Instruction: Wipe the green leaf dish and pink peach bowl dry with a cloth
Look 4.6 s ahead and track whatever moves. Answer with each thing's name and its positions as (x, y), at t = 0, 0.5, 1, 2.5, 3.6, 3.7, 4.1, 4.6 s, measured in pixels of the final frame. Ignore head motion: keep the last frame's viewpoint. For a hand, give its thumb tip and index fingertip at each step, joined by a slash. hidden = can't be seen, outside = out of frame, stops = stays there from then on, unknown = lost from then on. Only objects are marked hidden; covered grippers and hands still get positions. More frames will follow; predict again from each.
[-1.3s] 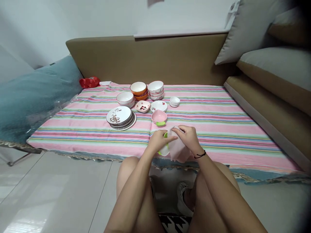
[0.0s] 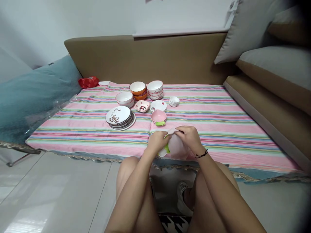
green leaf-shaped dish: (166, 146) (165, 138) (165, 144) (166, 133) (167, 129) (165, 125) (167, 126) (167, 135)
pale pink cloth: (178, 144) (176, 141) (175, 146) (176, 142) (177, 138) (176, 136) (177, 138) (178, 146)
left hand: (171, 136)/(169, 138) (168, 128)/(168, 132) (171, 135)/(169, 138) (166, 127)/(166, 127) (167, 126)/(168, 130) (164, 125)/(164, 126) (164, 125)/(164, 130) (167, 133)/(166, 137)
right hand: (175, 131)/(174, 133) (174, 127)/(182, 135) (171, 134)/(177, 137) (174, 129)/(177, 132) (176, 127)/(175, 127) (175, 128)/(175, 130) (173, 129)/(177, 135) (174, 128)/(175, 129)

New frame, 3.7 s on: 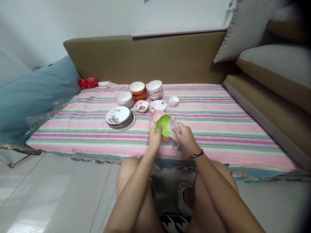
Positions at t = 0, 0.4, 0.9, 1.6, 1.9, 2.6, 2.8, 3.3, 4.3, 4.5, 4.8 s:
green leaf-shaped dish: (164, 126) (167, 126) (166, 136) (155, 123) (157, 124) (158, 124) (156, 123) (159, 124) (161, 137) (160, 132) (158, 129)
pale pink cloth: (175, 136) (176, 138) (177, 146) (169, 137) (168, 136) (171, 139) (169, 137) (170, 138) (173, 149) (171, 141) (169, 142)
left hand: (163, 125)/(163, 126) (163, 126)/(163, 130) (166, 133)/(165, 137) (151, 122)/(152, 126) (155, 124)/(155, 129) (155, 124)/(155, 129) (152, 123)/(152, 128) (156, 122)/(155, 129) (164, 138)/(161, 141) (161, 132)/(160, 136) (156, 128)/(156, 133)
right hand: (174, 128)/(174, 130) (172, 129)/(177, 135) (173, 128)/(175, 129) (166, 128)/(173, 135) (166, 126)/(168, 131) (168, 127)/(174, 134) (168, 128)/(176, 136) (169, 128)/(172, 133) (169, 128)/(172, 134) (169, 125)/(170, 131) (167, 125)/(171, 132)

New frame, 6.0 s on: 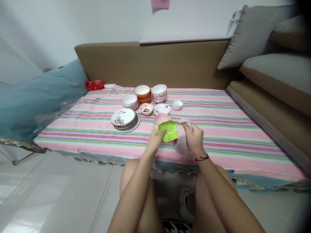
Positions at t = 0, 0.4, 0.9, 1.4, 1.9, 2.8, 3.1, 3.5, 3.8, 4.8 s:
green leaf-shaped dish: (169, 131) (168, 129) (176, 136) (166, 127) (167, 124) (171, 141) (165, 127) (166, 124) (171, 128) (177, 125)
pale pink cloth: (183, 138) (177, 139) (181, 140) (180, 141) (182, 138) (180, 143) (177, 141) (176, 139) (185, 138) (183, 137)
left hand: (169, 130)/(168, 131) (168, 127)/(168, 129) (173, 137)/(173, 139) (171, 131)/(170, 130) (173, 131)/(172, 130) (173, 145)/(173, 145) (171, 133)/(169, 132) (172, 130)/(169, 129) unknown
right hand: (184, 124)/(187, 132) (178, 126)/(181, 133) (181, 126)/(178, 125) (177, 127)/(179, 133) (179, 127)/(180, 133) (177, 128)/(181, 133) (175, 128)/(182, 135) (176, 128)/(179, 136) (185, 124)/(186, 132) (181, 126)/(183, 129)

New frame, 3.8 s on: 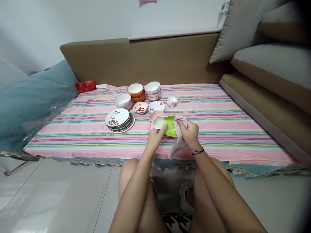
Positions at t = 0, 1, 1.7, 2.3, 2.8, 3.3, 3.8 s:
green leaf-shaped dish: (166, 126) (171, 122) (172, 144) (171, 122) (172, 124) (170, 137) (166, 119)
pale pink cloth: (179, 135) (177, 134) (181, 143) (178, 135) (179, 135) (181, 139) (178, 135)
right hand: (179, 121)/(180, 128) (175, 123)/(177, 126) (172, 135)/(178, 136) (175, 125)/(177, 125) (178, 122)/(182, 126) (172, 129)/(177, 125) (182, 119)/(179, 120)

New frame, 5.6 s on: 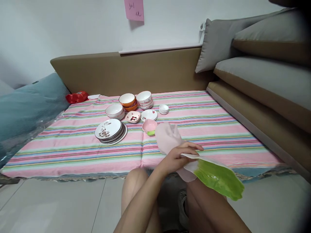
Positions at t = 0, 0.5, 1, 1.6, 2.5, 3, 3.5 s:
green leaf-shaped dish: (215, 176) (140, 125) (139, 126) (165, 133) (163, 131) (214, 122) (230, 133)
pale pink cloth: (173, 144) (179, 144) (186, 144) (188, 145) stops
left hand: (198, 159)/(203, 160) (140, 130)/(140, 129) (137, 131)/(137, 130) (164, 143)/(161, 136) (163, 136)/(164, 137) (145, 134)/(149, 141) (147, 134)/(150, 142)

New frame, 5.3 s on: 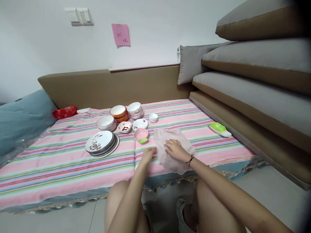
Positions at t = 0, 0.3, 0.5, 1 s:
right hand: (167, 149)/(165, 146) (163, 147)/(160, 145) (163, 144)/(159, 143) (162, 144)/(159, 142)

